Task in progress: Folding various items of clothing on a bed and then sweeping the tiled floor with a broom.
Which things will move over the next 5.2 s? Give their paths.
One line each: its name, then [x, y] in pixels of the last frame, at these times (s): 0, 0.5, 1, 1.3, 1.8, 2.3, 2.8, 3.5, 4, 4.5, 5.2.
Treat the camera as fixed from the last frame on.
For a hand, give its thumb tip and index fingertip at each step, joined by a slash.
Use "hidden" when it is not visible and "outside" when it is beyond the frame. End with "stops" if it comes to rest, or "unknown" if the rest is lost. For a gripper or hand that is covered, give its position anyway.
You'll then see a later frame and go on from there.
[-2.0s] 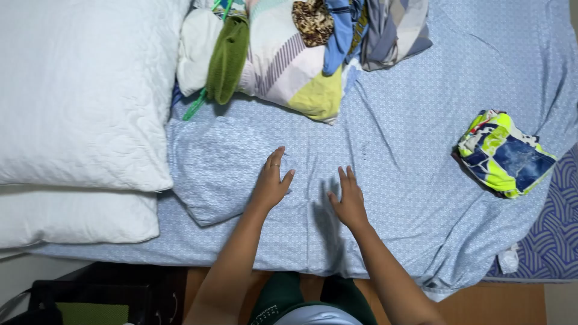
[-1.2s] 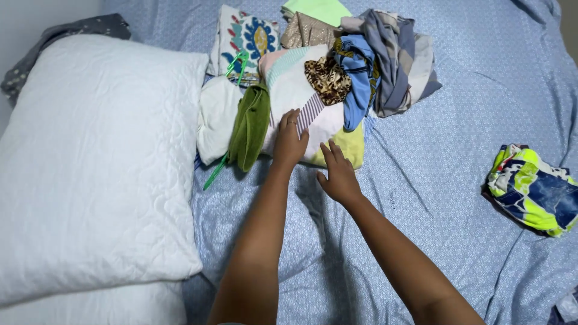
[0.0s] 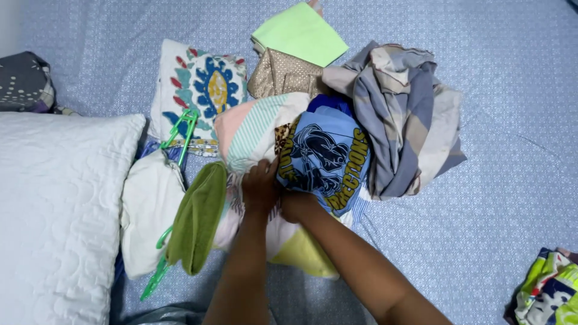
peach, white and blue geometric-print cloth: [315, 6] [315, 6] [325, 3] [327, 8] [269, 145] [315, 173] [393, 273] outside outside outside outside
stack of folded light green and pale pink cloths: [300, 34] [300, 34] [309, 34] [306, 36] [298, 185] [321, 222] [354, 266] outside outside [347, 267] [336, 291]
blue graphic T-shirt: [325, 161] [326, 157] [326, 157] [326, 157] [326, 157] [389, 200] [373, 199] [378, 200] stops
left hand: [275, 176]/[277, 156] [287, 176]/[280, 157] [286, 173]/[279, 168] [287, 168]/[280, 160] [283, 170]/[276, 158] [282, 179]/[284, 162] [350, 311]/[325, 266] outside outside [318, 313]/[294, 289] outside
right hand: [283, 204]/[281, 189] [305, 81]/[310, 59] [321, 57]/[348, 46] [321, 64]/[323, 55] [320, 145]/[317, 141] [355, 217]/[352, 204] [355, 323]/[362, 293] outside outside outside outside

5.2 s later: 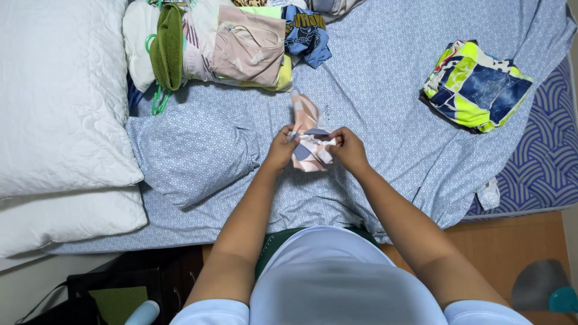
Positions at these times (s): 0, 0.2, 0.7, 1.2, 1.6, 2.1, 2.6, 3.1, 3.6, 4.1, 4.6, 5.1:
peach, white and blue geometric-print cloth: [310, 140] [309, 141] [314, 161] [311, 166] [312, 168] [312, 171] [312, 173] [315, 176] [316, 175] [317, 176] [318, 172] [317, 164]
left hand: [300, 137]/[301, 129] [281, 136]/[277, 126] [325, 151]/[316, 141] [324, 166]/[321, 164] [307, 161]/[306, 150] [317, 167]/[312, 145] [325, 166]/[321, 147] [329, 164]/[325, 151] [328, 162]/[325, 153] [332, 162]/[328, 157] [319, 153]/[319, 145] [303, 152]/[297, 139]
right hand: [328, 150]/[332, 140] [349, 140]/[352, 134] [333, 162]/[332, 152] [330, 177]/[327, 168] [346, 168]/[351, 158] [345, 167]/[341, 163] [341, 167]/[338, 157] [336, 165]/[336, 160] [337, 161]/[337, 157] [339, 160]/[343, 157] [337, 166]/[333, 154] [343, 161]/[349, 153]

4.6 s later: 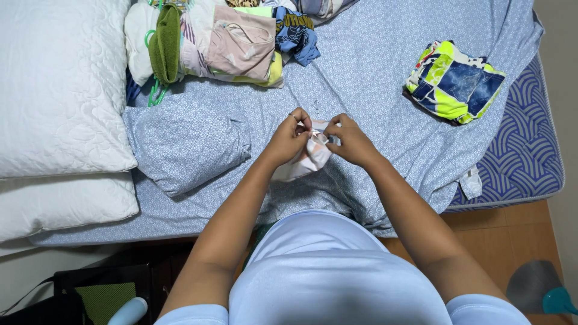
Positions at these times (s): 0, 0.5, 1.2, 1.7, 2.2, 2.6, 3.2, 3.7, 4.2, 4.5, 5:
peach, white and blue geometric-print cloth: [309, 153] [308, 145] [306, 145] [303, 153] [307, 150] [314, 149] [315, 151] [319, 152] [325, 152] [329, 148] [323, 151]
left hand: [310, 134]/[309, 126] [294, 131]/[288, 120] [308, 134]/[308, 131] [315, 135]/[314, 131] [315, 131]/[316, 127] [320, 129]/[321, 127] [323, 133]/[322, 128] [328, 136]/[326, 127] [331, 137]/[326, 128] [326, 135]/[325, 128] [323, 134]/[322, 130]
right hand: [328, 148]/[324, 137] [333, 145]/[338, 137] [320, 138]/[321, 133] [318, 148]/[321, 137] [327, 140]/[326, 133] [333, 131]/[332, 126] [332, 129]/[331, 128] [336, 128]/[334, 128] [335, 130]/[334, 129] [331, 132]/[336, 115] [330, 134]/[331, 128]

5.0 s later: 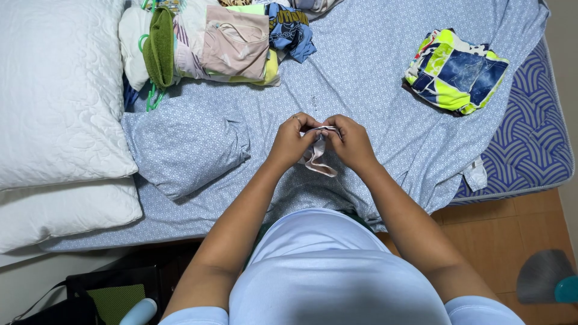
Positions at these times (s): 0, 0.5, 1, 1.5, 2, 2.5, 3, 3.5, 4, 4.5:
peach, white and blue geometric-print cloth: [320, 149] [323, 110] [308, 71] [316, 156] [317, 154] [319, 163] [317, 154] [317, 159] [316, 159] [315, 163]
left hand: [319, 132]/[317, 128] [285, 85]/[283, 79] [297, 114]/[287, 112] [276, 190]/[280, 184] [273, 148]/[274, 149] [274, 162]/[272, 161] [277, 146]/[269, 136] [312, 122]/[314, 117] [318, 124]/[314, 104] [316, 131]/[317, 118]
right hand: [326, 132]/[327, 125] [340, 70]/[339, 64] [352, 101]/[349, 97] [343, 176]/[346, 178] [346, 155]/[351, 149] [356, 160]/[359, 163] [354, 140]/[362, 133] [322, 133]/[328, 122] [317, 144]/[327, 124] [317, 169]/[319, 145]

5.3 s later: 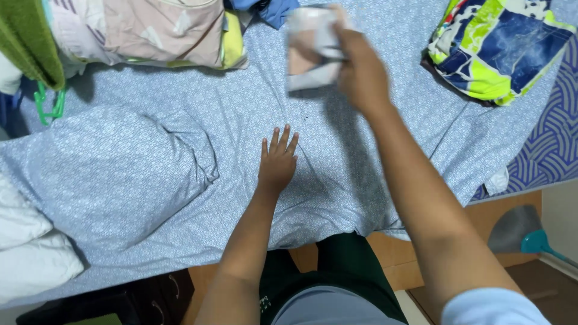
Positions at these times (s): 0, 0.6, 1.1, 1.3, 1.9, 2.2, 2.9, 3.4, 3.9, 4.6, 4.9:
peach, white and blue geometric-print cloth: [315, 49] [306, 87] [357, 169] [362, 167] stops
neon yellow, navy and white shorts: [499, 48] [499, 48] [499, 48] [499, 48] [499, 48] [499, 48] [484, 47] [488, 52] [486, 148] [398, 302] [391, 305]
left hand: [296, 156]/[298, 134] [283, 156]/[292, 152] [323, 146]/[323, 143] [355, 130]/[354, 126] [457, 26]/[450, 14] [437, 26]/[432, 33] [436, 37]/[436, 42] [450, 81]/[439, 65] [512, 178]/[514, 158] [440, 311]/[433, 309] [412, 311]/[413, 298]
right hand: [346, 57]/[336, 30] [302, 102]/[290, 95] [361, 192]/[350, 186] [424, 119]/[421, 116] [469, 38]/[479, 27] [457, 40]/[468, 25] [447, 42]/[460, 25] [460, 74]/[462, 67] [522, 176]/[526, 168] outside/[445, 318] outside/[436, 315]

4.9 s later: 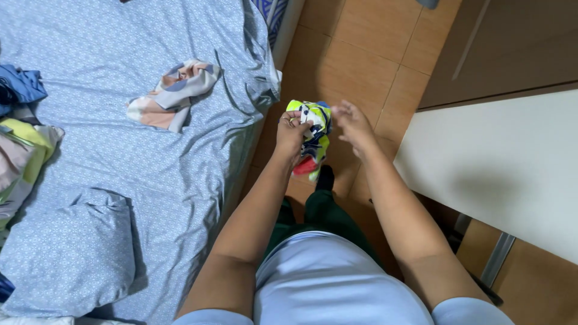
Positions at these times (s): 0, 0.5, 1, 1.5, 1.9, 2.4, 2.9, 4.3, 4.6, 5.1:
neon yellow, navy and white shorts: [309, 135] [313, 126] [325, 124] [329, 129] [327, 134] [329, 121] [329, 131] [321, 126] [320, 119] [338, 124]
left hand: [311, 121]/[303, 114] [317, 129]/[309, 119] [326, 126]/[326, 128] [321, 124]/[321, 124] [326, 123]/[316, 123] [333, 130]/[321, 126] [323, 129]/[315, 126] [322, 126]/[322, 121] [328, 121]/[325, 118] [343, 134]/[338, 118]
right hand: [339, 106]/[343, 102] [337, 118]/[331, 120] [351, 122]/[349, 122] [355, 129]/[352, 127] [353, 132]/[356, 130] [345, 136]/[352, 129] [336, 147]/[341, 136] [343, 143]/[344, 134] [338, 133]/[340, 132] [354, 128]/[355, 129]

